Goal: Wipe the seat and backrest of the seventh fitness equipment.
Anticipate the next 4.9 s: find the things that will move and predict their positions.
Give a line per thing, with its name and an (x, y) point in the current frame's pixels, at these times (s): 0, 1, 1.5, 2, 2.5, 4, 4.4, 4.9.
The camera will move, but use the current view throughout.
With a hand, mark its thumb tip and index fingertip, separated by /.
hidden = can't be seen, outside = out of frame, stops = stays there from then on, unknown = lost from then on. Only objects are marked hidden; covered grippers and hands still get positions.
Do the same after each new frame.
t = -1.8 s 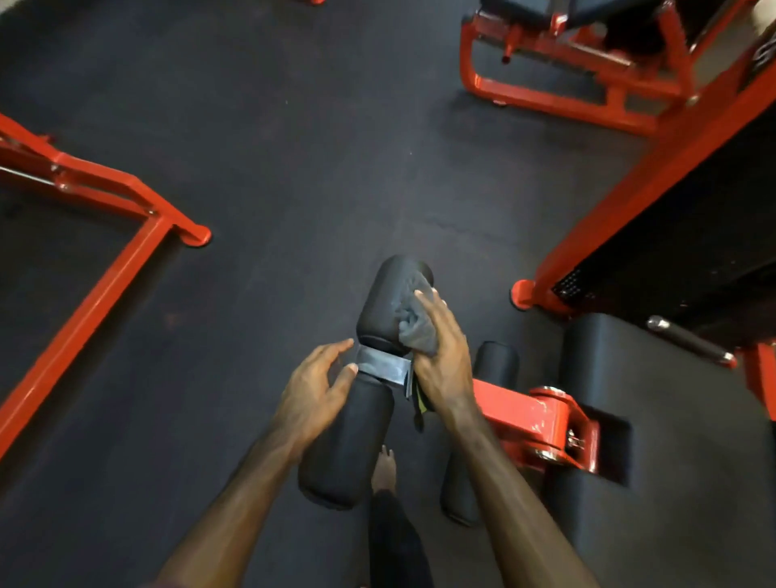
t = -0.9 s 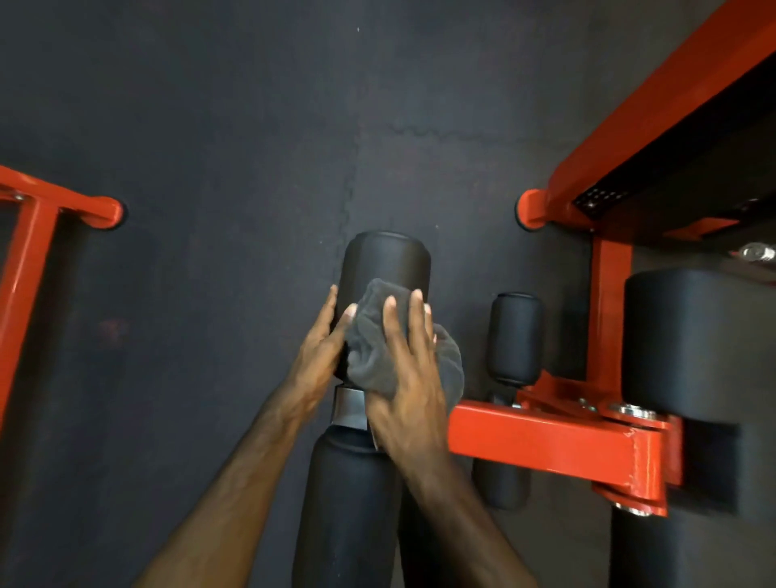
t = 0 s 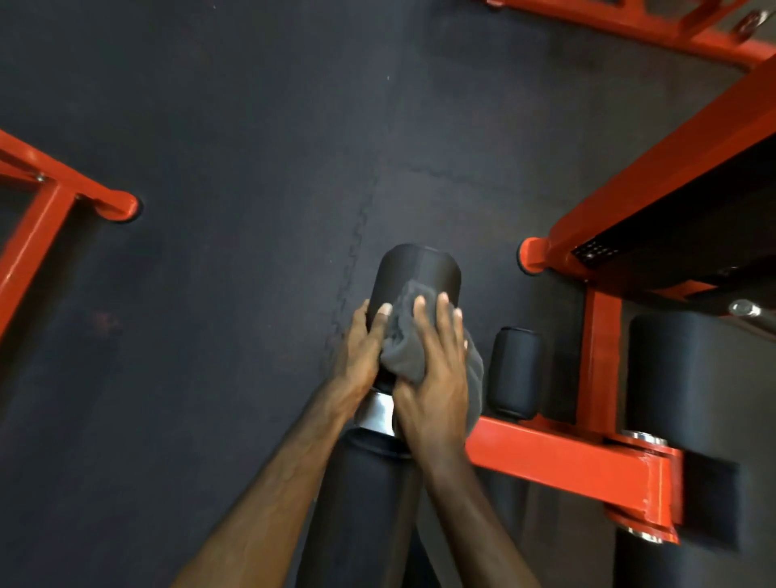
grey cleaning cloth: (424, 348) (421, 337) (427, 313) (423, 317) (429, 296) (430, 283) (429, 306) (419, 333)
left hand: (388, 301)/(374, 300) (380, 301)/(409, 317) (395, 301)/(394, 308) (394, 307)/(383, 302) (383, 301)/(404, 315) (376, 299)/(403, 310) (394, 299)/(395, 310) (380, 301)/(379, 301)
right hand: (410, 374)/(421, 300) (397, 369)/(408, 294) (409, 346)/(426, 282) (400, 340)/(417, 276) (401, 332)/(416, 267) (415, 300)/(426, 241) (420, 329)/(433, 266) (412, 349)/(420, 290)

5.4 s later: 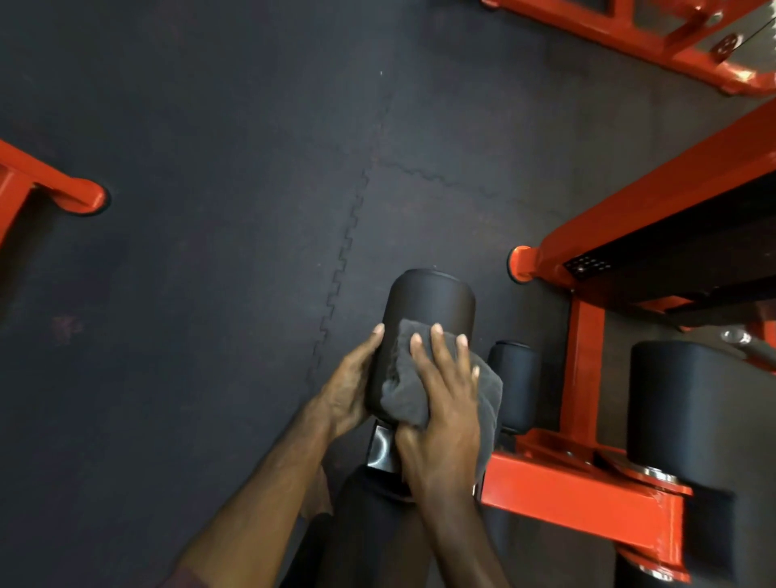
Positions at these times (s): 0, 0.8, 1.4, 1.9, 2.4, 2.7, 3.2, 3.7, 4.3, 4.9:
grey cleaning cloth: (434, 383) (451, 301) (445, 329) (444, 309) (441, 326) (453, 466) outside outside outside outside
left hand: (382, 332)/(416, 344) (417, 341)/(383, 320) (393, 330)/(414, 343) (408, 333)/(384, 324) (393, 355)/(375, 328) (330, 449)/(330, 426) (322, 533)/(357, 542) (321, 540)/(336, 516) (333, 556)/(342, 541) (333, 566)/(331, 538)
right hand: (401, 404)/(414, 337) (443, 321)/(451, 258) (424, 366)/(428, 290) (438, 355)/(447, 288) (429, 355)/(429, 285) (449, 504)/(441, 436) outside/(363, 557) outside/(390, 552) outside/(381, 518) outside/(396, 559)

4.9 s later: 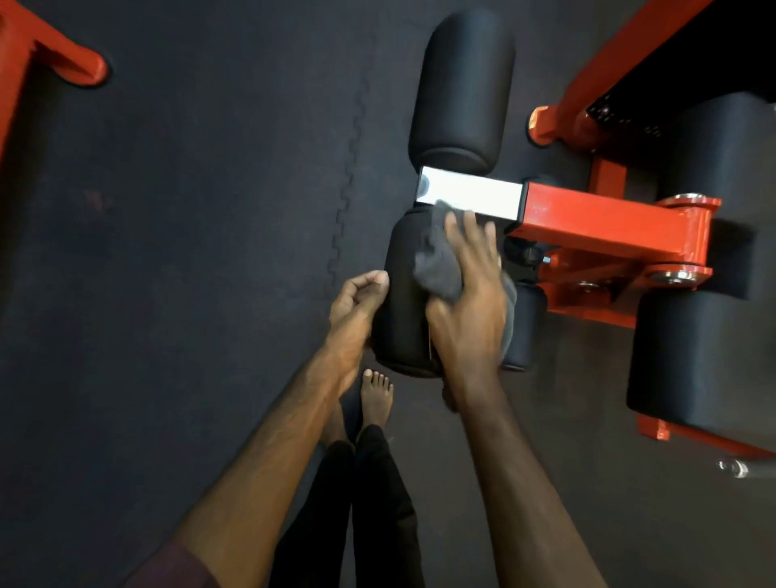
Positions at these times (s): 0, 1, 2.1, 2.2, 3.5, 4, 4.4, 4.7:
grey cleaning cloth: (451, 264) (448, 263) (441, 336) (441, 327) (454, 272) (451, 245) (448, 279) (443, 340)
left hand: (394, 278)/(387, 278) (391, 270)/(395, 269) (407, 271)/(391, 267) (402, 271)/(389, 262) (410, 284)/(385, 258) (402, 283)/(389, 254) (399, 284)/(389, 257) (408, 287)/(393, 253)
right hand: (438, 311)/(455, 239) (421, 309)/(429, 230) (415, 356)/(425, 291) (427, 333)/(439, 269) (448, 298)/(463, 236) (451, 280)/(462, 214) (436, 295)/(442, 232) (415, 368)/(430, 299)

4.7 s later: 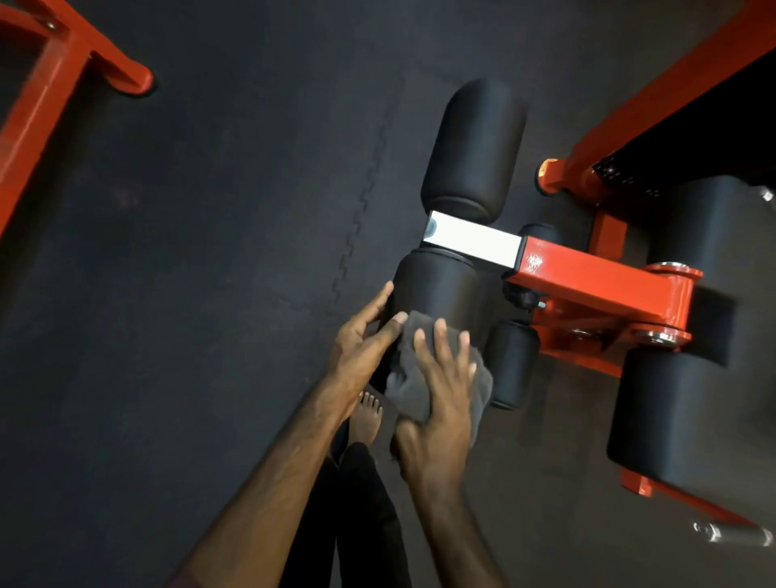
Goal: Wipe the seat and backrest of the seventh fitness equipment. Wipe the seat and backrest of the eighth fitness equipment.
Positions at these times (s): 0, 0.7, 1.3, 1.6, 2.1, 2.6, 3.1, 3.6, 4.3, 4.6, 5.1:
grey cleaning cloth: (434, 373) (435, 381) outside hidden hidden outside outside outside outside outside outside
left hand: (407, 319)/(397, 285) (368, 347)/(390, 307) outside unknown
right hand: (405, 396)/(426, 333) (407, 407)/(401, 349) outside unknown

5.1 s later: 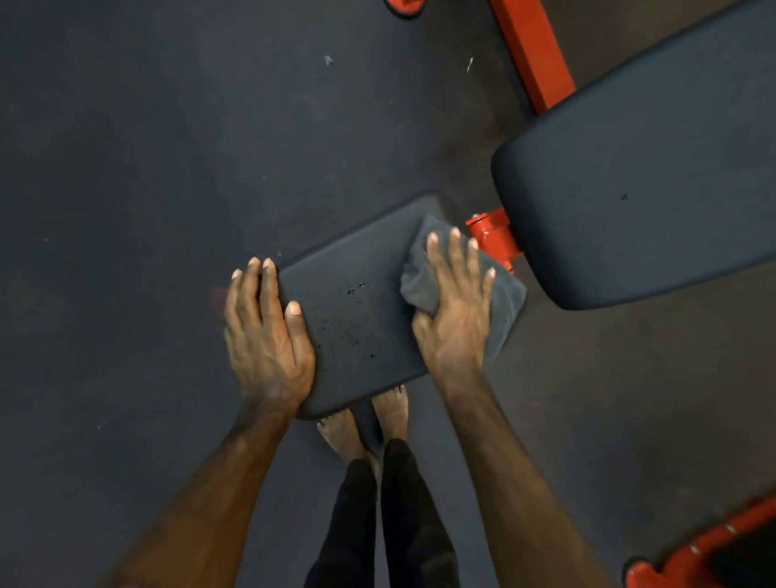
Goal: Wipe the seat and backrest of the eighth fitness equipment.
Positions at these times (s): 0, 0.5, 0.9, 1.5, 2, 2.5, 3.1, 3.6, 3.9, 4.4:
grey cleaning cloth: (456, 279) (457, 272) (457, 245) (448, 293) (390, 276) (393, 239) (389, 313) (348, 332) (349, 340) (332, 382)
left hand: (285, 303)/(259, 267) (285, 305)/(258, 267) (286, 307)/(258, 270) (287, 306)/(259, 270) (285, 307)/(258, 269) (283, 305)/(259, 269) (278, 309)/(249, 274) (258, 355)/(229, 317) (251, 360)/(230, 318) (245, 373)/(232, 332)
right hand: (424, 324)/(434, 250) (438, 303)/(449, 231) (451, 261)/(452, 218) (415, 316)/(409, 254) (371, 305)/(341, 242) (384, 281)/(351, 215) (363, 355)/(339, 287) (327, 364)/(286, 304) (331, 382)/(296, 315) (306, 419)/(270, 357)

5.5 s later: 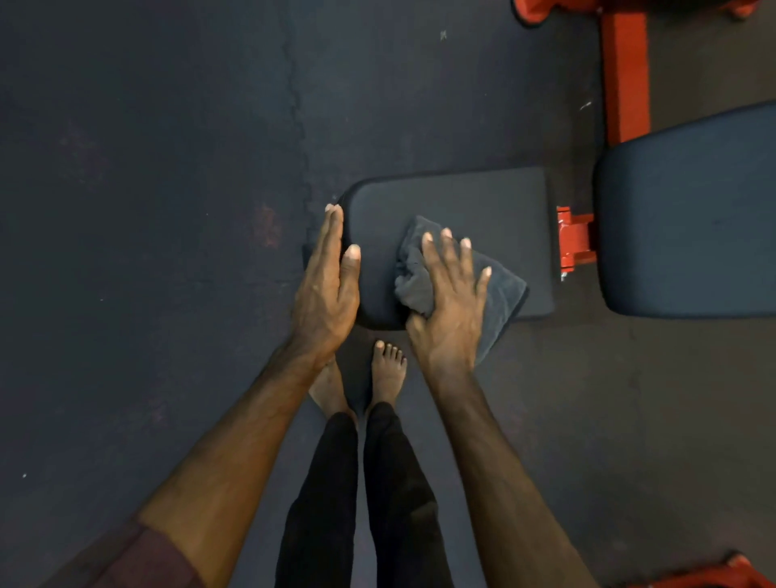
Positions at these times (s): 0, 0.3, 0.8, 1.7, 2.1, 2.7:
grey cleaning cloth: (455, 281) (443, 292) (502, 296) (548, 281) (553, 272) (488, 159)
left hand: (352, 248)/(334, 212) (355, 245)/(334, 210) (377, 209)/(354, 177) (383, 207)/(364, 173) stops
right hand: (419, 308)/(434, 239) (413, 318)/(419, 246) (461, 317)/(488, 252) (516, 304)/(555, 242) (551, 265)/(548, 248) (451, 160)/(460, 165)

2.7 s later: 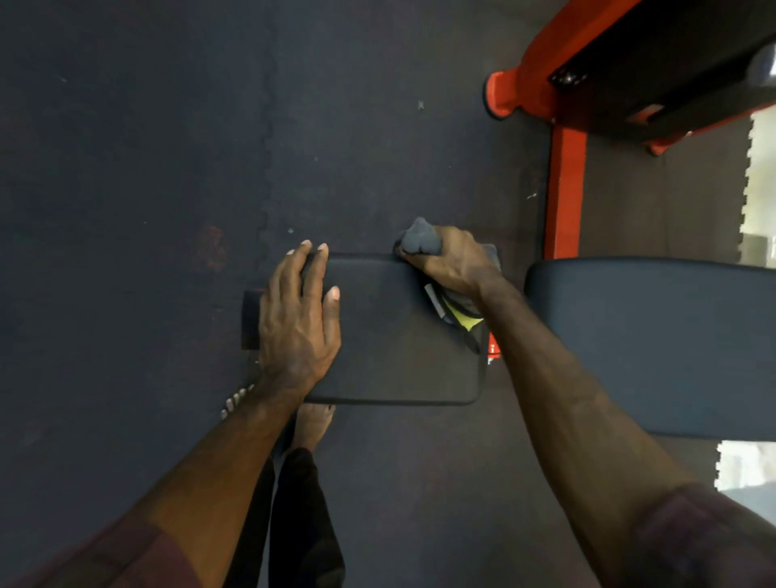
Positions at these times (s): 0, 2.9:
grey cleaning cloth: (436, 257) (392, 424)
left hand: (328, 286)/(313, 249) (367, 301)/(367, 251)
right hand: (403, 252)/(411, 255) (435, 413)/(423, 414)

